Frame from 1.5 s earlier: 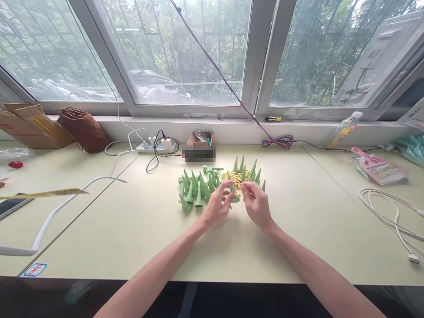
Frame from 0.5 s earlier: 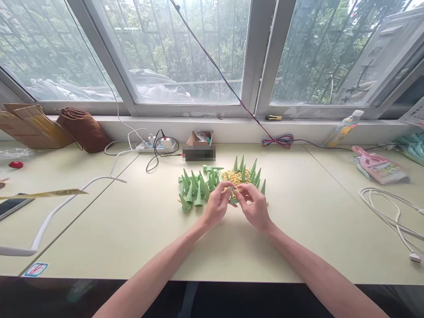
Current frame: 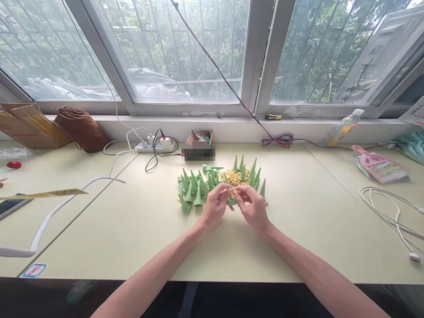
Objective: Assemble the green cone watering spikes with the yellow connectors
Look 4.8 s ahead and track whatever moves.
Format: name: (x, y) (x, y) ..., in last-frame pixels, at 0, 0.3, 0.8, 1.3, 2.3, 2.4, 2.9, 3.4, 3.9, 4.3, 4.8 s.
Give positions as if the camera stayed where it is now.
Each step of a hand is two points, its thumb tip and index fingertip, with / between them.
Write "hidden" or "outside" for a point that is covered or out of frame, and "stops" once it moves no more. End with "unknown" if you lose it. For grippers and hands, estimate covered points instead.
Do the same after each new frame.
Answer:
green cone watering spike: (231, 197) (231, 198) (231, 199) (230, 198) (225, 189) stops
left hand: (233, 190)/(234, 192) (233, 190)/(234, 193) (233, 190)/(232, 194) (231, 190)/(234, 192) (229, 185)/(226, 179) (228, 185)/(227, 180) (225, 183)/(223, 177) (224, 183)/(223, 177) (225, 184)/(225, 178) (225, 183)/(225, 179) (228, 186)/(225, 179)

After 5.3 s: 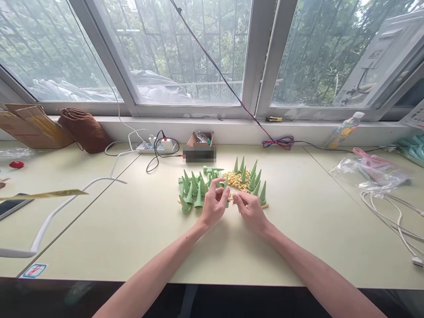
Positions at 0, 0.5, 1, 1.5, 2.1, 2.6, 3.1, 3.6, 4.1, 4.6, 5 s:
left hand: (230, 189)/(227, 183) (229, 188)/(225, 183) (230, 190)/(227, 184) (228, 188)/(226, 183) (229, 188)/(226, 184) (229, 188)/(226, 184) (230, 189)/(227, 185) (229, 189)/(227, 184) (230, 189)/(227, 185) (228, 187)/(226, 183) (236, 192)/(234, 191)
right hand: (234, 195)/(236, 207) (232, 199)/(231, 199) (234, 196)/(236, 208) (232, 199)/(231, 198) (232, 198)/(231, 196) (233, 197)/(232, 203) (235, 195)/(237, 207) (233, 198)/(231, 200) (233, 197)/(235, 205) (233, 197)/(232, 199) (236, 194)/(235, 197)

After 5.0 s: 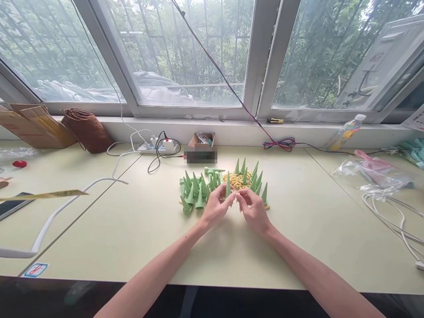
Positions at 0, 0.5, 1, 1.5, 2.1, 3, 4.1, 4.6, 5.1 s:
right hand: (237, 195)/(236, 198) (237, 196)/(239, 200) (237, 195)/(240, 204) stops

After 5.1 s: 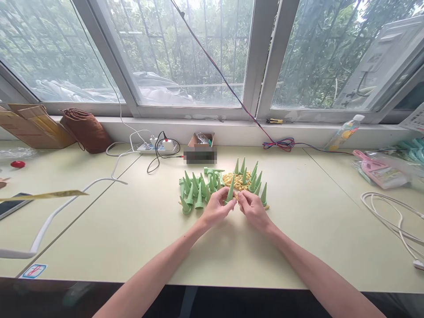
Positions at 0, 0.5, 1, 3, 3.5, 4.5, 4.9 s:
green cone watering spike: (231, 192) (231, 194) (231, 196) (231, 198) (201, 220) (182, 211) (175, 209)
small yellow connector: (237, 197) (237, 198) (238, 197) hidden hidden hidden (168, 208)
left hand: (239, 199)/(238, 197) (238, 199)/(238, 198) (238, 201)/(239, 200) (235, 199)/(236, 202) (206, 222)/(208, 217) (190, 203)/(186, 207) (231, 186)/(232, 190)
right hand: (238, 194)/(242, 205) (238, 193)/(242, 204) (238, 192)/(242, 204) (249, 189)/(246, 193) (246, 192)/(242, 197) (243, 192)/(239, 199) (240, 193)/(238, 200)

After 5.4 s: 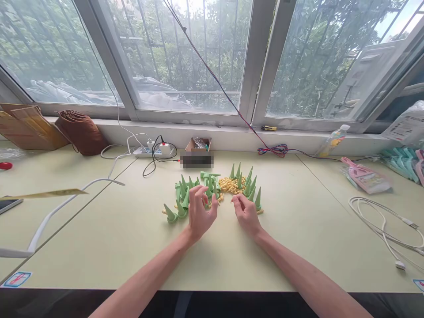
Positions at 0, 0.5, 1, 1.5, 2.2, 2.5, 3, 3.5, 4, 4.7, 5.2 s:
green cone watering spike: (215, 192) (211, 192) (215, 197) (221, 204) stops
left hand: (214, 197)/(209, 190) (213, 193)/(207, 187) (220, 195)/(219, 197) (223, 197)/(223, 201) (224, 198)/(224, 200) (225, 199)/(225, 200) (225, 198)/(222, 205) (226, 196)/(221, 203) (224, 196)/(221, 201) (226, 197)/(223, 201) (227, 199)/(225, 202)
right hand: (234, 198)/(233, 206) (234, 198)/(233, 206) (230, 201)/(231, 208) (224, 214)/(225, 211) (229, 205)/(230, 208) (230, 202)/(231, 201) (232, 199)/(233, 200) (230, 200)/(232, 202) (230, 201)/(232, 203) (230, 200)/(232, 207) (231, 199)/(236, 210)

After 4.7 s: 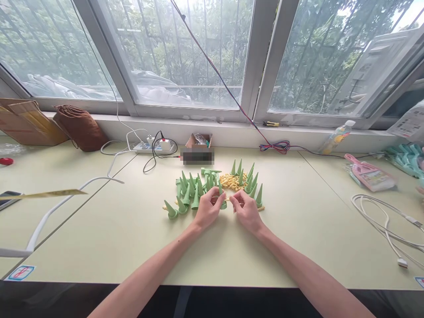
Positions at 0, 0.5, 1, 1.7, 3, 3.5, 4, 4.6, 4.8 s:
right hand: (231, 196)/(233, 203) (231, 196)/(236, 207) (230, 197)/(229, 201) (232, 196)/(233, 206) (230, 198)/(234, 209) (229, 197)/(229, 204) (227, 204)/(225, 198) stops

